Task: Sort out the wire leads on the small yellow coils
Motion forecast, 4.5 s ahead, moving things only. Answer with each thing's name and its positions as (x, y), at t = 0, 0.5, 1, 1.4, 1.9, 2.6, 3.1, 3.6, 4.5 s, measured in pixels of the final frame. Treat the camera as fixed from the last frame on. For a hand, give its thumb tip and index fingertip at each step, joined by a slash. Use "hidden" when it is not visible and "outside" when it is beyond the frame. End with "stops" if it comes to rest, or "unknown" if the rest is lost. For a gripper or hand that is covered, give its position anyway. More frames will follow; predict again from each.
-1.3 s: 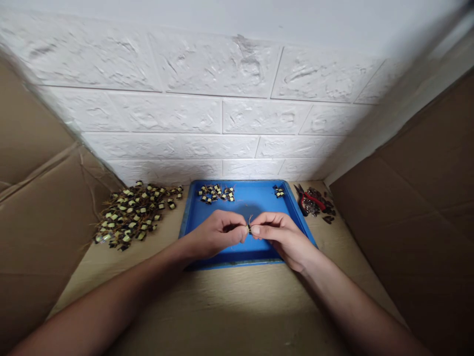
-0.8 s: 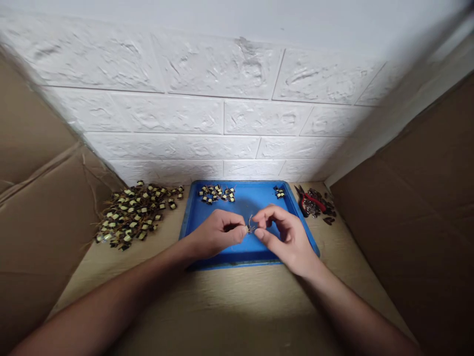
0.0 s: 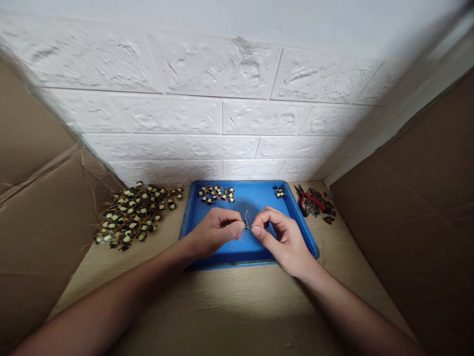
small yellow coil with wire leads: (244, 225) (246, 229) (249, 232) (250, 235) (249, 234) (248, 233) (248, 236) (243, 223) hidden
left hand: (243, 227)/(236, 240) (245, 232)/(237, 245) (247, 236)/(234, 246) (247, 237)/(235, 246) (248, 237)/(235, 245) (245, 237)/(235, 246) (244, 241)/(231, 245) (239, 230)/(230, 236) (234, 217)/(227, 218)
right hand: (254, 227)/(257, 234) (250, 229)/(254, 235) (258, 234)/(255, 235) (256, 223)/(254, 226) (251, 237)/(251, 232) (251, 235)/(251, 232) (250, 233)/(251, 235) (262, 207)/(264, 213) (245, 232)/(245, 235)

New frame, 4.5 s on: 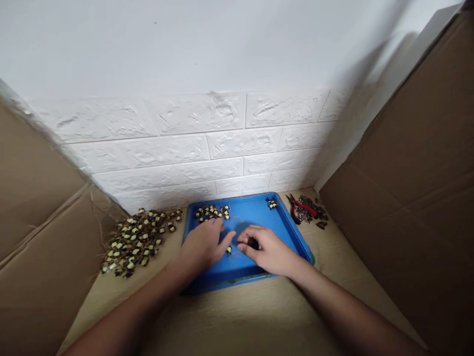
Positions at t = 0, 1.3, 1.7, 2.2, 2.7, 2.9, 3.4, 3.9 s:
left hand: (230, 234)/(225, 235) (236, 239)/(240, 236) (236, 239)/(241, 237) (235, 241)/(242, 241) (233, 244)/(241, 236) (236, 239)/(238, 234) (240, 238)/(235, 250) (240, 238)/(237, 252)
right hand: (241, 247)/(241, 250) (245, 232)/(243, 241) (245, 236)/(241, 230) (239, 240)/(240, 240) (242, 241)/(240, 236) (241, 242)/(237, 233) (243, 241)/(238, 227) (241, 241)/(238, 234)

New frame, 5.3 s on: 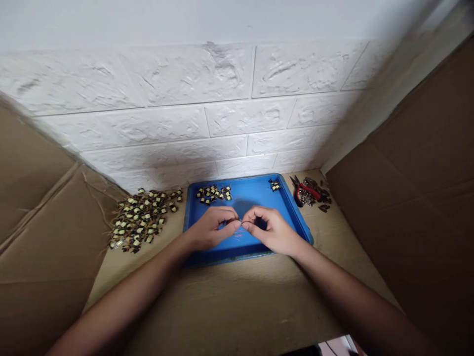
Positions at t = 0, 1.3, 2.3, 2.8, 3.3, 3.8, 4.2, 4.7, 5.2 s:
small yellow coil with wire leads: (239, 223) (242, 220) (243, 221) (242, 221) (241, 219) (241, 219) (240, 219) (240, 219) (235, 214)
left hand: (241, 224)/(234, 235) (242, 220)/(234, 232) (244, 223)/(240, 236) (243, 222)/(239, 235) (242, 221)/(238, 234) (243, 223)/(237, 233) (241, 222)/(235, 232) (241, 220)/(233, 233) (238, 215)/(232, 230)
right hand: (244, 225)/(245, 228) (245, 226)/(247, 223) (251, 216)/(254, 220) (251, 212)/(251, 216) (249, 215)/(249, 219) (245, 219)/(247, 221) (246, 217)/(251, 223) (246, 215)/(250, 222) (250, 224)/(250, 217)

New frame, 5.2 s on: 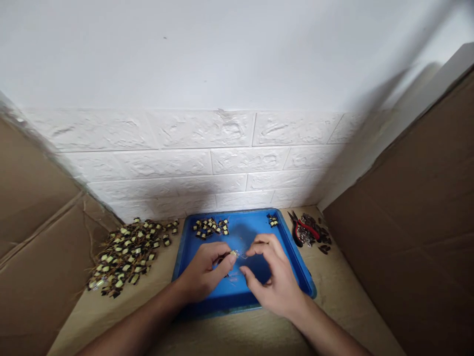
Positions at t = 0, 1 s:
right hand: (250, 268)/(250, 259) (247, 259)/(245, 251)

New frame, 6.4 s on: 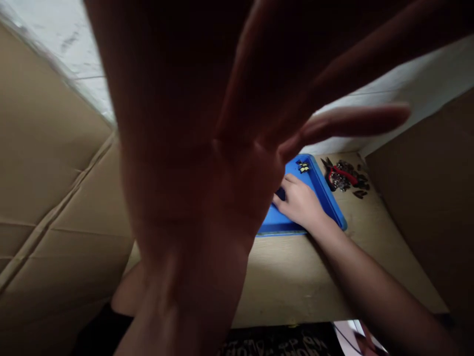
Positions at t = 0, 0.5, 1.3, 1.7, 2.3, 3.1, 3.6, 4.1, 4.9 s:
right hand: (272, 193)/(273, 190) (270, 191)/(272, 189) (271, 192)/(278, 177) (270, 190)/(275, 175) (297, 173)/(273, 185) (275, 186)/(275, 189) (275, 189)/(277, 195) stops

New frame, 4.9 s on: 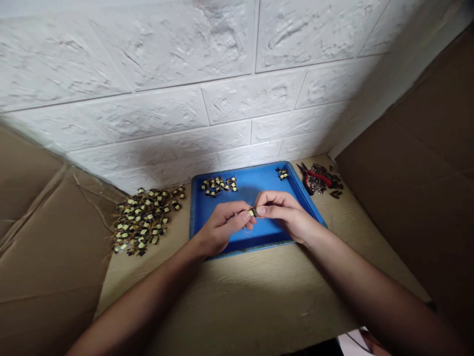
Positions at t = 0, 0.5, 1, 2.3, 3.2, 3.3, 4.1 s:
small yellow coil with wire leads: (252, 212) (246, 204) (248, 206) (252, 212) stops
left hand: (250, 215)/(254, 227) (245, 206)/(251, 218) (249, 209)/(256, 216) (253, 216)/(259, 222) stops
right hand: (257, 210)/(260, 214) (261, 204)/(258, 199) (267, 198)/(269, 201) (261, 200)/(263, 205) (263, 200)/(260, 197) (263, 200)/(260, 198) (265, 194)/(262, 198)

